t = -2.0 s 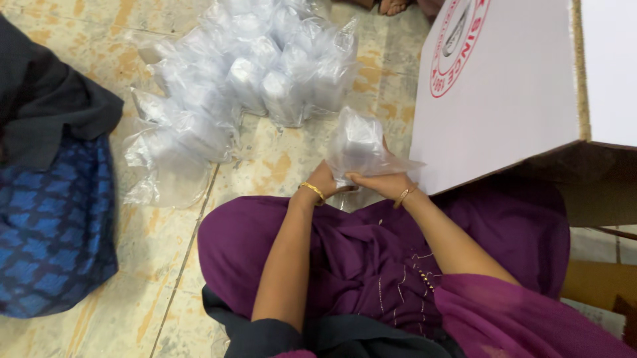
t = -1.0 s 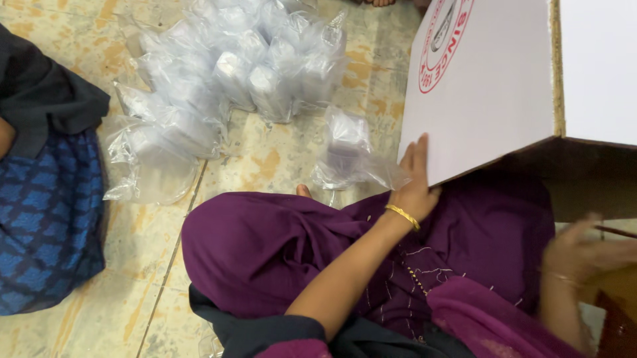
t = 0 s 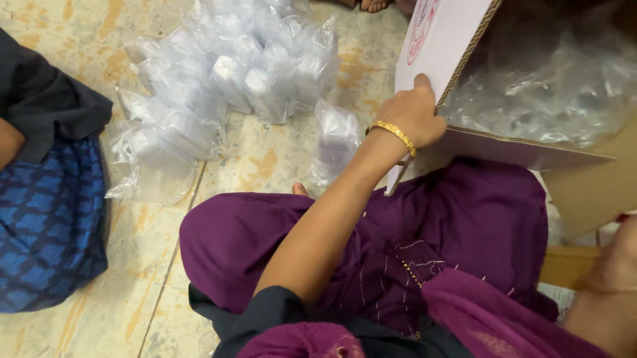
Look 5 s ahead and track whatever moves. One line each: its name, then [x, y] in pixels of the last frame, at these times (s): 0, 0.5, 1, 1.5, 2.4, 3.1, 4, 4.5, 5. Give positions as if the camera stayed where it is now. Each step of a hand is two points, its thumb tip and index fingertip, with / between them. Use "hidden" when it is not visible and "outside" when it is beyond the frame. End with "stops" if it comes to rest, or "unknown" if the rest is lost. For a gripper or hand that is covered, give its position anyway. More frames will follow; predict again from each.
white cardboard box with red logo: [523, 85] [519, 69] [529, 89] [540, 98] [516, 112] stops
bagged stack of clear plastic containers: [336, 142] [336, 142] [336, 142] [336, 142] [347, 149] [356, 142] [520, 131] [519, 123] hidden
left hand: [426, 117]/[415, 91] [436, 83]/[421, 70] [459, 34]/[437, 45] [488, 45]/[476, 40] [345, 161]/[327, 93] [363, 165]/[333, 99] [533, 58]/[505, 52] [527, 131]/[533, 86] [254, 150]/[251, 143]

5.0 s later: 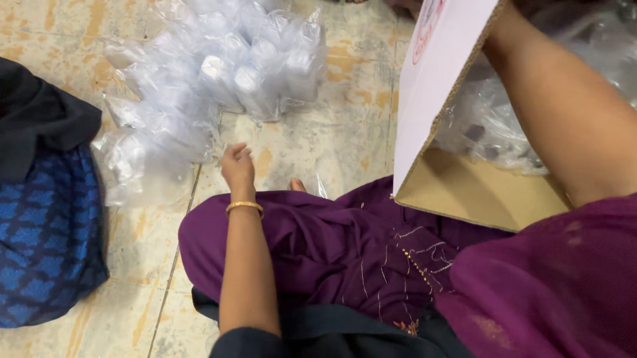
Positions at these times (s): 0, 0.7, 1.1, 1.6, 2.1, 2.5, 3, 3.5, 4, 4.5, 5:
bagged stack of clear plastic containers: [144, 167] [144, 167] [144, 167] [161, 166] [187, 169] [303, 149] [307, 153] [322, 123] [282, 135] [297, 127] [313, 129]
bagged stack of clear plastic containers: [182, 137] [182, 137] [182, 137] [182, 137] [182, 137] [182, 137] [182, 137] [237, 135] [266, 159] [288, 153] [303, 152]
left hand: [249, 149]/[246, 143] [268, 136]/[261, 118] [156, 148]/[103, 158] [186, 170]/[153, 153] [206, 173]/[192, 159] [315, 158]/[304, 128] [194, 138]/[206, 128] [273, 146]/[247, 116] [308, 154]/[285, 113] [311, 156]/[279, 105] [318, 161]/[294, 109]

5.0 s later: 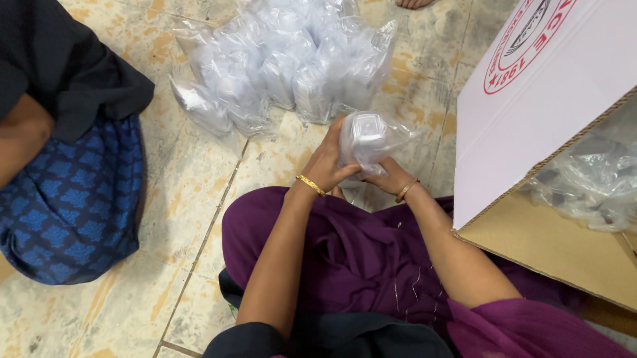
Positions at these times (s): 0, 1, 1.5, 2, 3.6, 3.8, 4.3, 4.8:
white cardboard box with red logo: [555, 129] [555, 129] [555, 129] [555, 129] [589, 124] [592, 115] [563, 116] [563, 116]
bagged stack of clear plastic containers: [365, 139] [346, 130] [495, 119] [609, 151] hidden hidden hidden hidden
bagged stack of clear plastic containers: [362, 164] [350, 168] [431, 237] [561, 257] hidden hidden hidden hidden
left hand: [360, 170]/[349, 115] [344, 159]/[321, 111] [454, 151]/[426, 64] [570, 152]/[551, 136] [485, 167]/[483, 129] [486, 164]/[484, 125] [420, 162]/[418, 129] [332, 99]/[301, 73]
right hand: [358, 178]/[355, 161] [336, 175]/[344, 146] [411, 242]/[467, 201] [549, 262]/[611, 244] [567, 17]/outside [567, 11]/outside [592, 60]/outside [386, 228]/[379, 210]

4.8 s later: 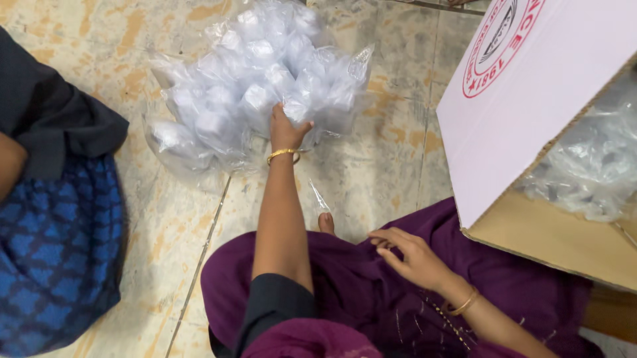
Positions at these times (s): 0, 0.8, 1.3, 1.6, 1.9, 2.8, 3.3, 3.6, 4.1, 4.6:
bagged stack of clear plastic containers: [298, 116] [372, 211] [377, 214] [373, 212] [370, 208] [357, 164] [357, 178] [353, 175] stops
bagged stack of clear plastic containers: [181, 146] [181, 146] [181, 146] [184, 149] [241, 172] [350, 198] stops
left hand: [313, 123]/[280, 100] [294, 139]/[284, 123] [200, 139]/[137, 130] [207, 148]/[169, 137] [256, 174]/[233, 149] [353, 197]/[340, 162] [353, 203]/[340, 167] [333, 208]/[320, 157] [347, 195]/[330, 149] [346, 196]/[329, 153]
right hand: [380, 252]/[370, 234] [371, 230]/[374, 198] [369, 238]/[380, 184] [367, 235]/[369, 194] [363, 226]/[370, 193] [352, 194]/[361, 149] [354, 211]/[363, 162] [344, 211]/[347, 187] [359, 210]/[362, 173] [349, 214]/[352, 184]

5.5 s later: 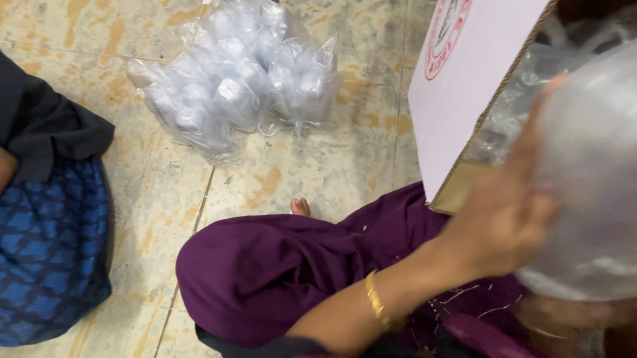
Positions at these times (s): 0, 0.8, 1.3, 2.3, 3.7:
bagged stack of clear plastic containers: [592, 159] [561, 33] hidden hidden hidden
bagged stack of clear plastic containers: [311, 94] [311, 94] [311, 94] [321, 102] [307, 152]
left hand: [546, 189]/[529, 94] [535, 59]/[547, 52] [501, 155]/[522, 130] [297, 145]/[297, 132] [219, 138]/[188, 133]
right hand: [501, 266]/[566, 247] [539, 58]/[561, 18] [518, 57]/[521, 41] [320, 110]/[335, 81] [304, 167]/[324, 130]

